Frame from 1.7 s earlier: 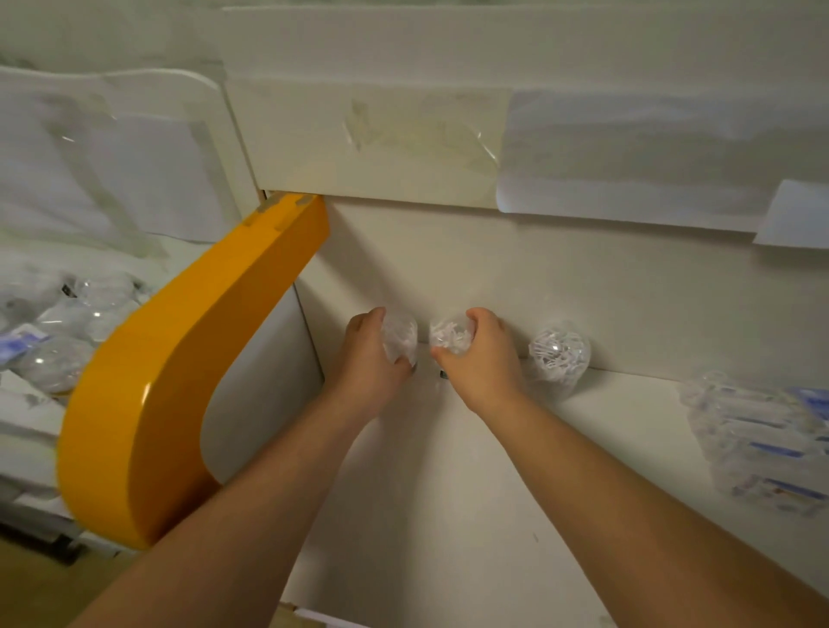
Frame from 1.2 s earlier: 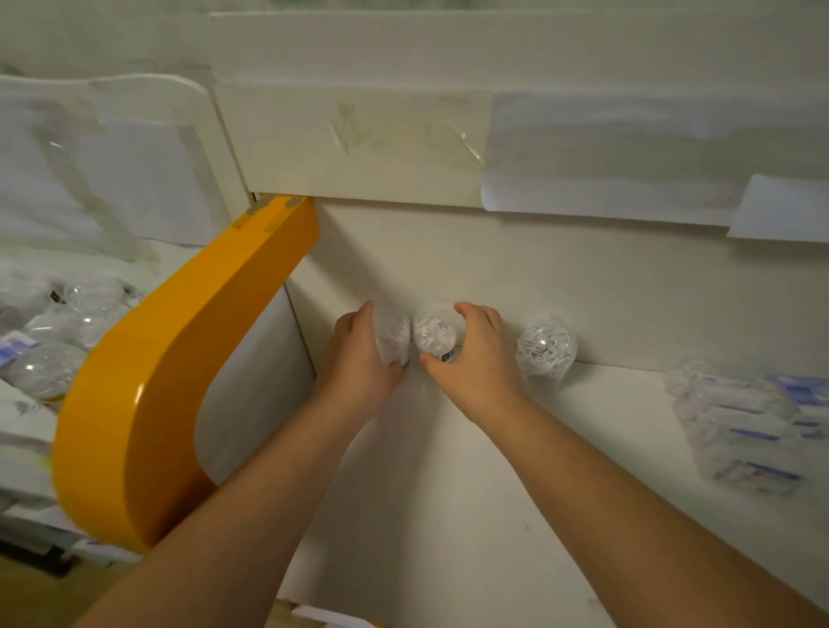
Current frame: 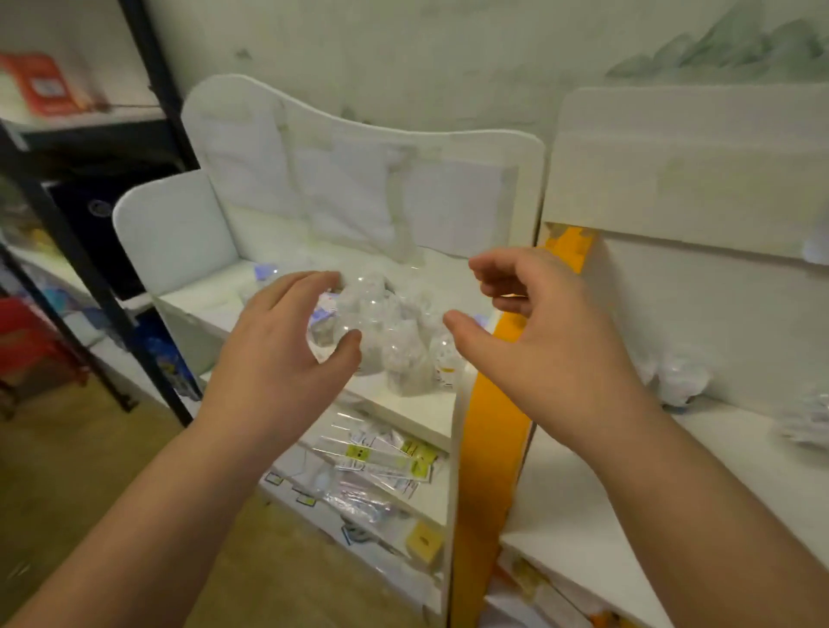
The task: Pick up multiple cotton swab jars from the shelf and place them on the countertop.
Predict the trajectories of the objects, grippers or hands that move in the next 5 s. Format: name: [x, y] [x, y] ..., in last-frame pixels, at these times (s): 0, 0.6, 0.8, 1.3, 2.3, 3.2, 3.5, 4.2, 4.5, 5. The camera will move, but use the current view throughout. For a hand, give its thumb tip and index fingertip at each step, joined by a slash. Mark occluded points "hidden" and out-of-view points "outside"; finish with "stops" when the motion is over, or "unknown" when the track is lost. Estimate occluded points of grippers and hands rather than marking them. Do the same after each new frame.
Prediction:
blue and white cotton swab box: [266, 274] [266, 274] [266, 274] [266, 274] [263, 278] [235, 239] [264, 253] [474, 485] [659, 512] [738, 438]
clear cotton swab jar with dark label: hidden [257, 304] [257, 304] [257, 304] [231, 271] [270, 270] [286, 302] outside outside outside
left hand: [357, 329]/[341, 265] [175, 316]/[166, 269] [187, 302]/[181, 261] [196, 266]/[196, 242] [252, 288]/[272, 260] [221, 247]/[239, 230] [248, 263]/[269, 238] [441, 506]/[473, 413] [645, 537]/[648, 436] [741, 461]/[709, 388]
right hand: [445, 314]/[466, 261] [235, 311]/[246, 280] [242, 307]/[256, 281] [221, 278]/[232, 258] [201, 261]/[238, 244] [246, 251]/[276, 243] [253, 279]/[293, 273] outside outside outside

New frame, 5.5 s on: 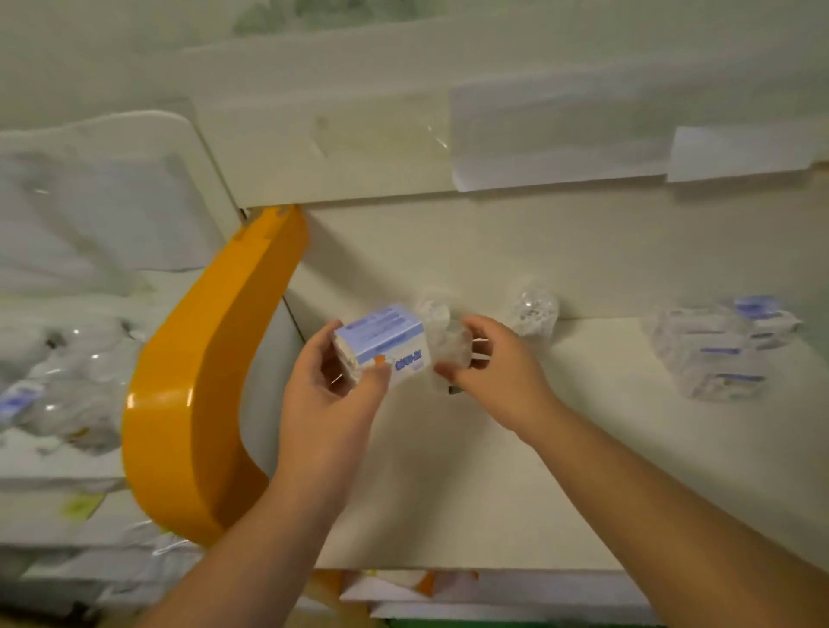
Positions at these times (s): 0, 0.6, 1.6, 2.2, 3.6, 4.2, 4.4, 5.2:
blue and white cotton swab box: [383, 347] [426, 346] outside [808, 356] hidden hidden hidden hidden
clear cotton swab jar with dark label: [452, 352] [434, 363] stops
left hand: [380, 361]/[347, 319] [433, 373]/[400, 330] outside [818, 372]/[778, 330] [26, 476]/outside outside outside outside
right hand: [439, 371]/[451, 331] [465, 372]/[476, 326] outside outside [236, 391]/[233, 306] outside outside outside

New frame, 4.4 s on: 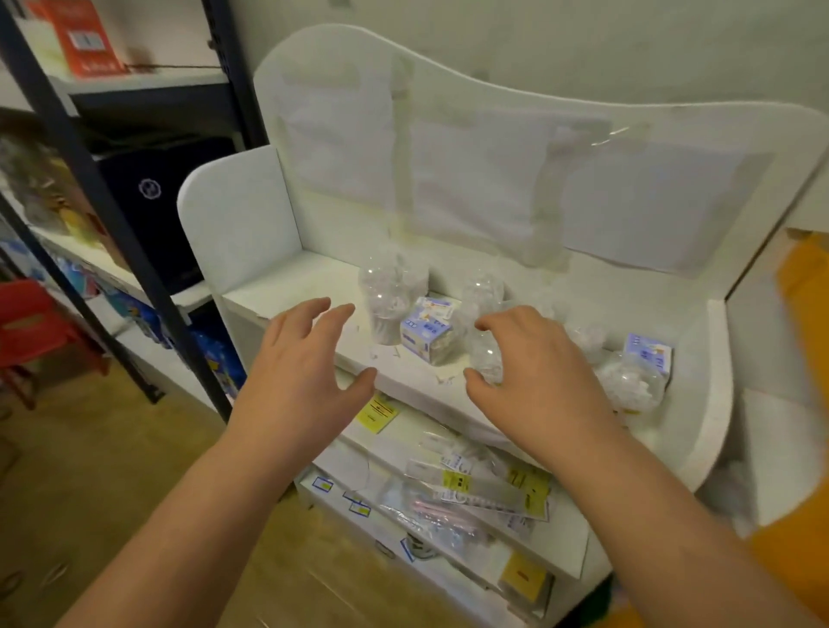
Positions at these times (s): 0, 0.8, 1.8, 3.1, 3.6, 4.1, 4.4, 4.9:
domed clear cotton swab jar: [387, 315] [373, 294] [358, 264] outside hidden hidden outside outside
domed clear cotton swab jar: [380, 280] [380, 280] [376, 282] outside outside outside outside outside
left hand: [374, 364]/[352, 293] [346, 282]/[345, 238] [374, 298]/[383, 259] outside unknown
right hand: [469, 367]/[473, 320] [367, 307]/[370, 271] [360, 283]/[389, 245] outside unknown

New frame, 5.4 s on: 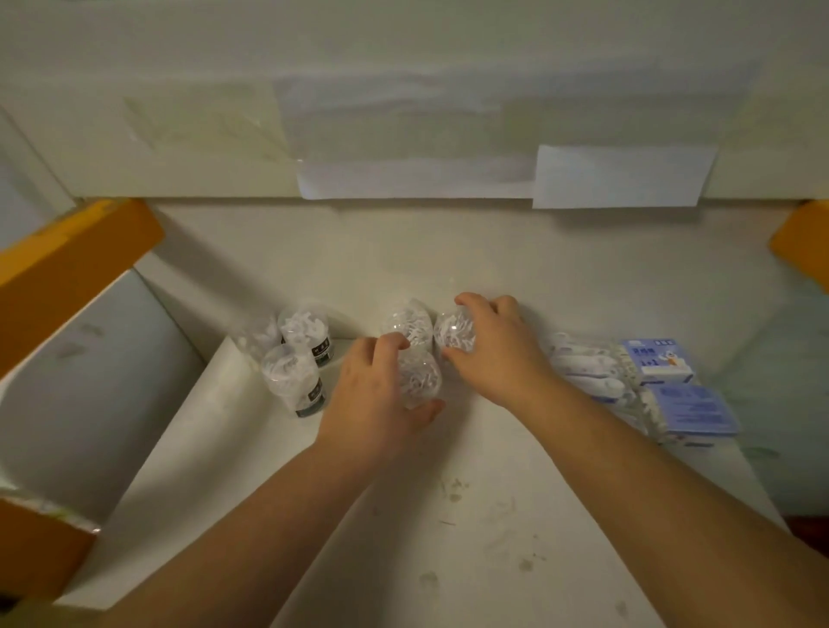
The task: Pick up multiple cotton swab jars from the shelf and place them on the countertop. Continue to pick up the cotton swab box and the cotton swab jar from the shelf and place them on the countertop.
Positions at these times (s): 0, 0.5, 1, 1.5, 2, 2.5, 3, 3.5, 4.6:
domed clear cotton swab jar: [456, 333] [465, 336] [481, 336] stops
left hand: [442, 409]/[404, 343] [433, 421]/[385, 337] [234, 415]/[189, 318] outside outside outside outside outside outside
right hand: [447, 350]/[458, 297] [459, 344]/[471, 287] [334, 379]/[342, 313] outside outside outside outside outside outside

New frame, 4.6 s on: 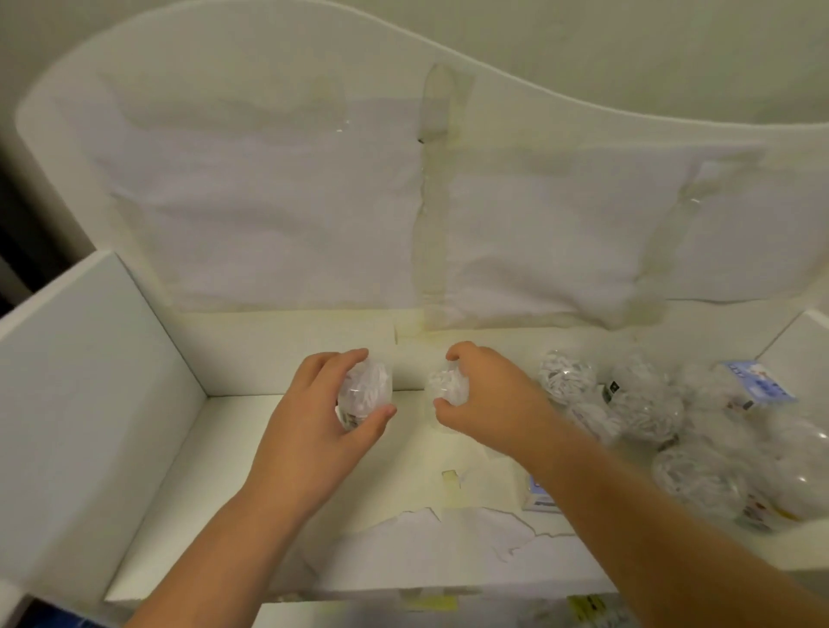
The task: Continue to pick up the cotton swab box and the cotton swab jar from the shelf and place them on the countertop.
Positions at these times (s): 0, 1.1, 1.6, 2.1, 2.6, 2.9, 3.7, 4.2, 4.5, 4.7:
clear cotton swab jar with dark label: [364, 392] outside outside outside outside outside outside outside outside outside
clear cotton swab jar with dark label: [448, 388] outside outside outside outside outside outside outside outside outside
left hand: [392, 411]/[369, 351] outside outside outside outside outside outside outside outside outside
right hand: [436, 397]/[445, 352] outside unknown

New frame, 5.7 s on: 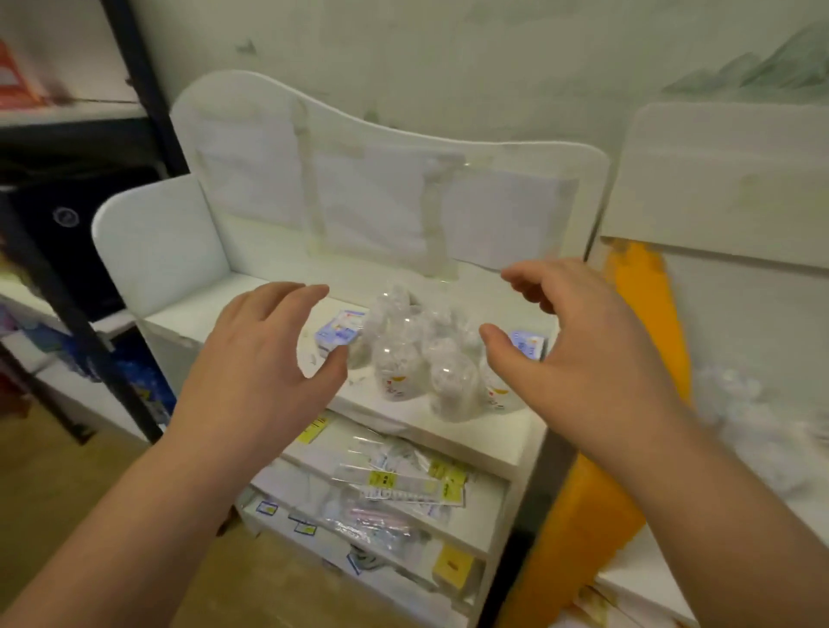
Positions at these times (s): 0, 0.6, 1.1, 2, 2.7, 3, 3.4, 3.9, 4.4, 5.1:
blue and white cotton swab box: [337, 338] [337, 338] [325, 338] [319, 339] [327, 352] [337, 345] [370, 362] [629, 603] outside outside
flat white-labelled cotton swab box: [350, 319] [350, 319] [350, 319] [350, 319] [324, 311] [310, 284] [348, 282] [512, 390] outside outside
left hand: [343, 346]/[323, 280] [269, 326]/[267, 283] [265, 293]/[266, 261] [300, 306]/[315, 288] [313, 325]/[323, 297] [304, 297]/[309, 265] [343, 290]/[344, 257] [483, 402]/[520, 346] outside outside
right hand: [485, 326]/[498, 268] [345, 330]/[359, 296] [306, 329]/[315, 313] [280, 325]/[310, 303] [286, 327]/[326, 317] [298, 319]/[324, 306] [319, 329]/[354, 311] [537, 574]/[658, 542] unknown

